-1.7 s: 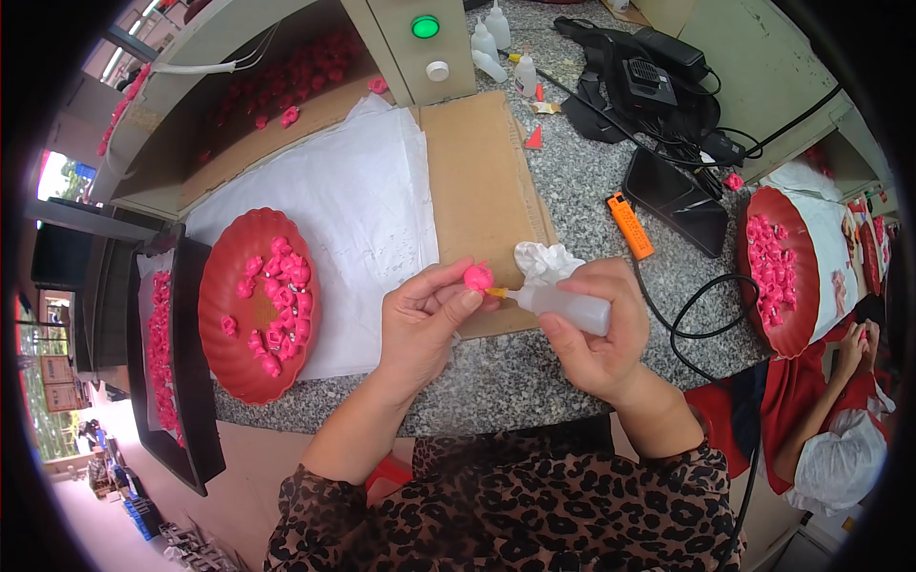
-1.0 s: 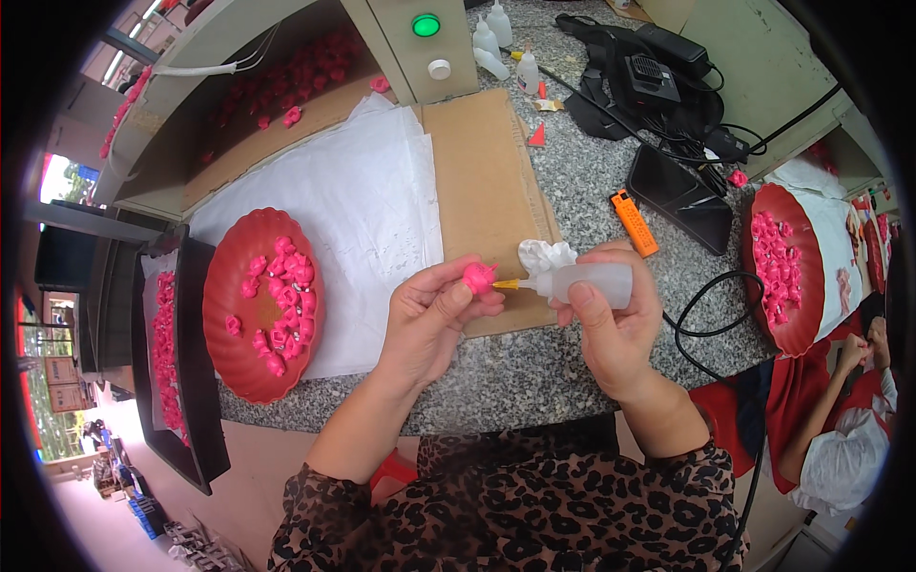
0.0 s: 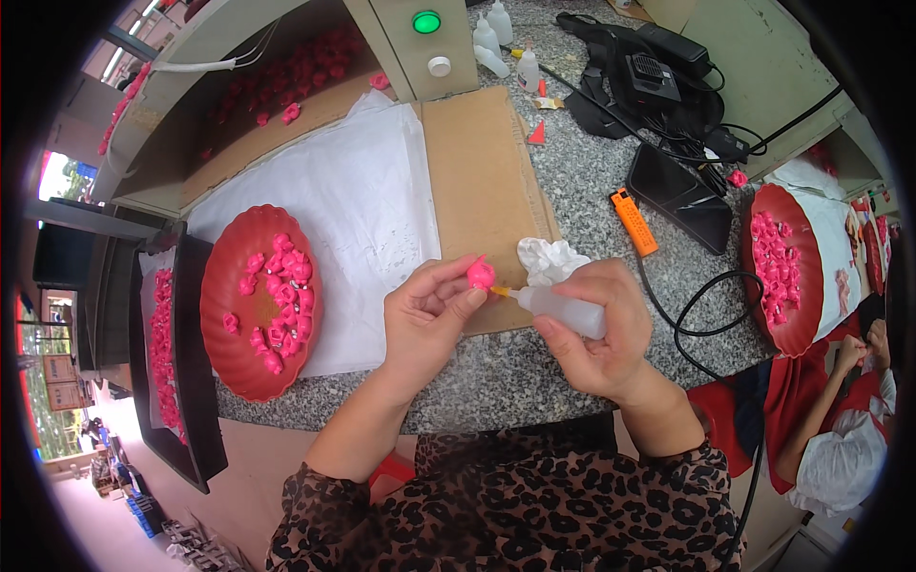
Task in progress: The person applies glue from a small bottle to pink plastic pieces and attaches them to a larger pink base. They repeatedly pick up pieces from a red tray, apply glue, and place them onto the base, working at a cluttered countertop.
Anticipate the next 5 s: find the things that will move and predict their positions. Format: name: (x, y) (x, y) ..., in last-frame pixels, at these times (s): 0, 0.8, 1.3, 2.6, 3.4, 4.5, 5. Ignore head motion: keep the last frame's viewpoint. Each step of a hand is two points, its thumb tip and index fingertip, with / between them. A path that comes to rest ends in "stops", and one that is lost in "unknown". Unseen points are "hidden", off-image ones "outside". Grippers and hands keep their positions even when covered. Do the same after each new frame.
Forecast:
clear glue bottle with yellow nozzle: (563, 309) (560, 259) (565, 278) (559, 291) stops
small pink plastic toy piece: (481, 275) (485, 282) (507, 292) (512, 303) stops
left hand: (478, 290)/(474, 255) (498, 298)/(508, 272) (505, 311)/(514, 263) (502, 320)/(507, 263) stops
right hand: (542, 317)/(565, 286) (566, 249)/(544, 240) (535, 269)/(524, 280) (530, 288)/(527, 295) stops

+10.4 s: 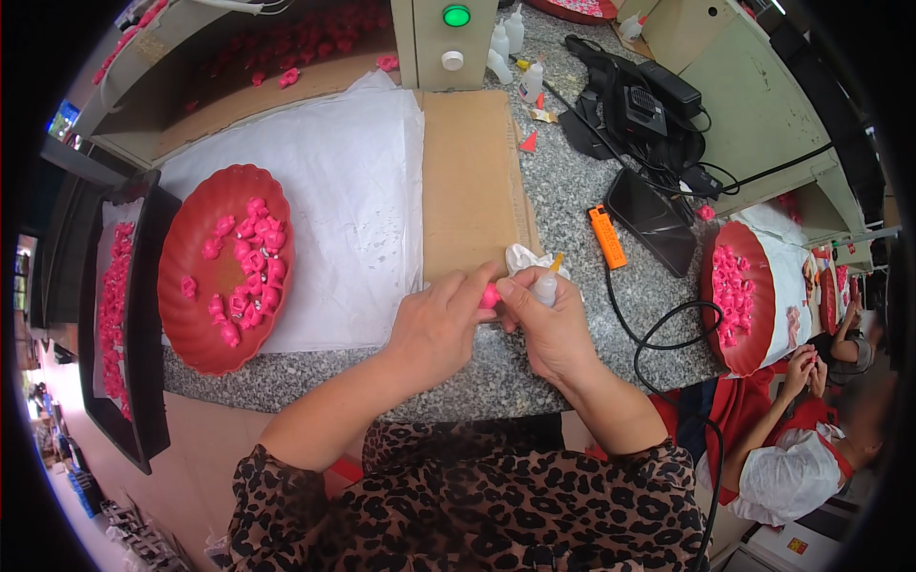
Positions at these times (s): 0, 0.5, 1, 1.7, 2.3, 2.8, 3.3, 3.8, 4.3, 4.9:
left hand: (479, 312)/(491, 264) (480, 306)/(477, 258) (473, 301)/(479, 270) (472, 303)/(472, 272) (470, 299)/(480, 267) (466, 307)/(490, 268) (464, 306)/(487, 268) (470, 302)/(489, 267) (470, 303)/(486, 267) (476, 303)/(469, 274)

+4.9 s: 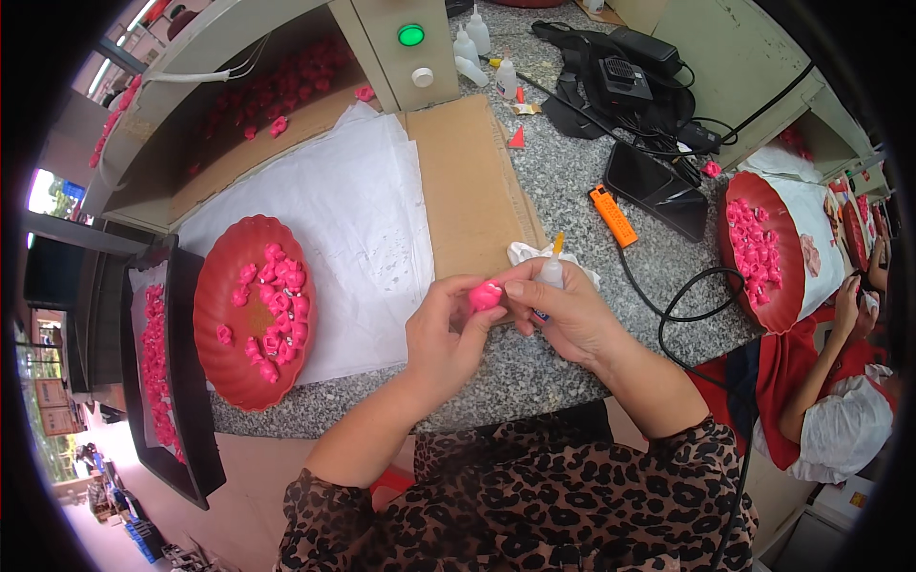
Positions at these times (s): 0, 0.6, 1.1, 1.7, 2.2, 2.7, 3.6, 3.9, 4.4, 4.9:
clear glue bottle with yellow nozzle: (550, 277) (545, 274) (549, 281) (545, 290) (558, 275) (588, 251) (586, 259) (567, 276) (559, 267) (545, 276)
small pink plastic toy piece: (485, 296) (491, 289) (497, 297) (493, 307) (501, 296) (241, 290) (227, 299) stops
small pink plastic toy piece: (365, 93) (365, 93) (365, 93) (365, 93) (365, 93) (365, 93) (341, 101) (496, 270) (499, 273) (490, 287)
left hand: (491, 306)/(478, 280) (499, 302)/(501, 288) (480, 296)/(496, 294) (475, 303)/(498, 302) (479, 296)/(496, 295) (261, 290)/(247, 279) (350, 108)/(341, 100) (489, 244)/(483, 247) (500, 291)/(495, 262) (504, 306)/(499, 267)
right hand: (510, 285)/(500, 286) (507, 283)/(497, 282) (507, 295)/(496, 286) (503, 310)/(499, 294) (518, 286)/(508, 275) (548, 252)/(543, 251) (547, 265)/(544, 261) (524, 282)/(521, 254) (519, 268)/(514, 263) (506, 283)/(504, 276)

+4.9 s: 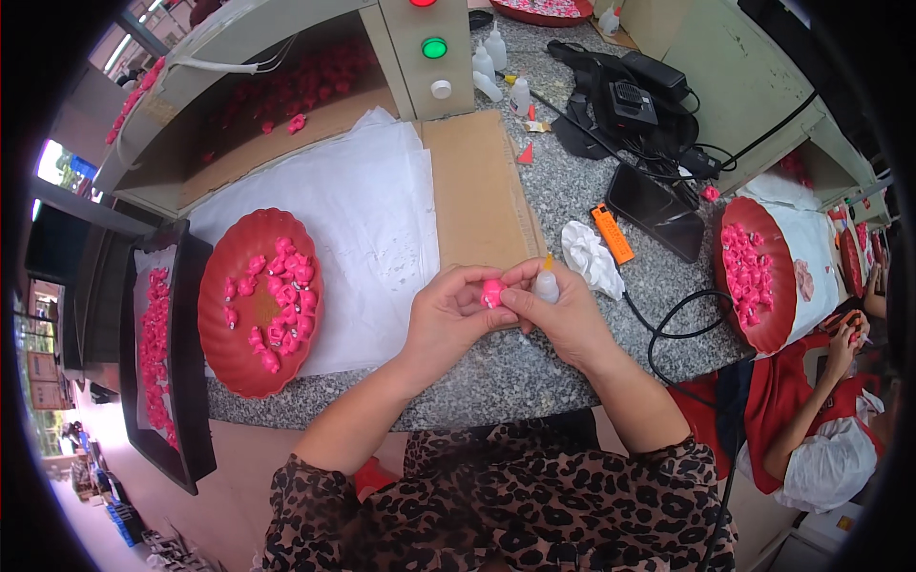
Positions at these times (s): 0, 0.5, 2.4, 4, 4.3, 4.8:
small pink plastic toy piece: (492, 293) (489, 285) hidden (473, 277) stops
right hand: (508, 291)/(506, 284) (554, 257)/(534, 246) (546, 293)/(555, 271) (539, 299)/(557, 273) (534, 301)/(554, 275) (529, 304)/(550, 276)

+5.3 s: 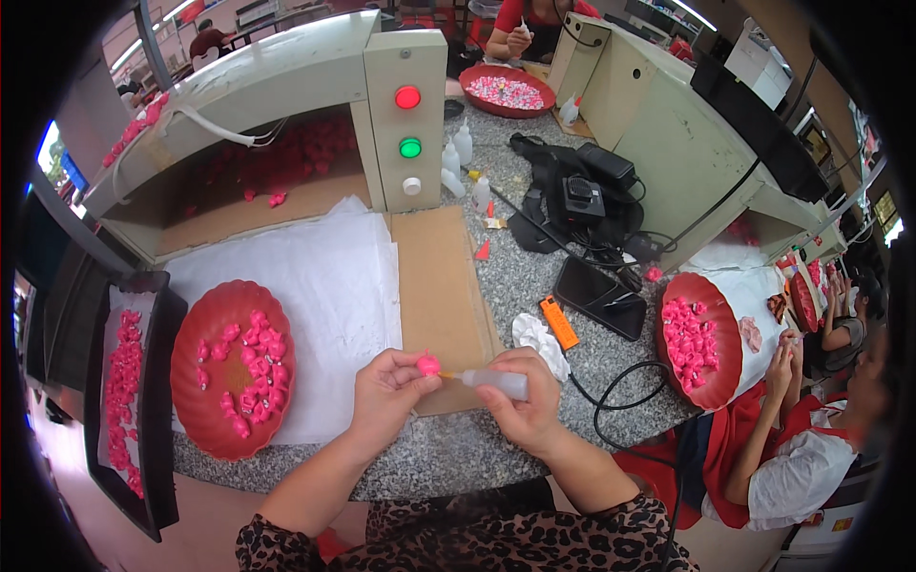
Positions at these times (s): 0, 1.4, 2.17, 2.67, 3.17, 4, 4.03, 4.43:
clear glue bottle with yellow nozzle: (497, 383) (522, 340) (508, 333) (144, 167) (81, 136) (492, 294) (493, 292) (512, 352)
left hand: (433, 379)/(425, 359) (428, 374)/(422, 356) (438, 369)/(436, 353) (440, 371)/(437, 348) (427, 362)/(420, 333) (434, 375)/(428, 349) stops
right hand: (479, 388)/(498, 365) (541, 329)/(522, 325) (511, 331)/(511, 309) (94, 206)/(148, 147) unknown

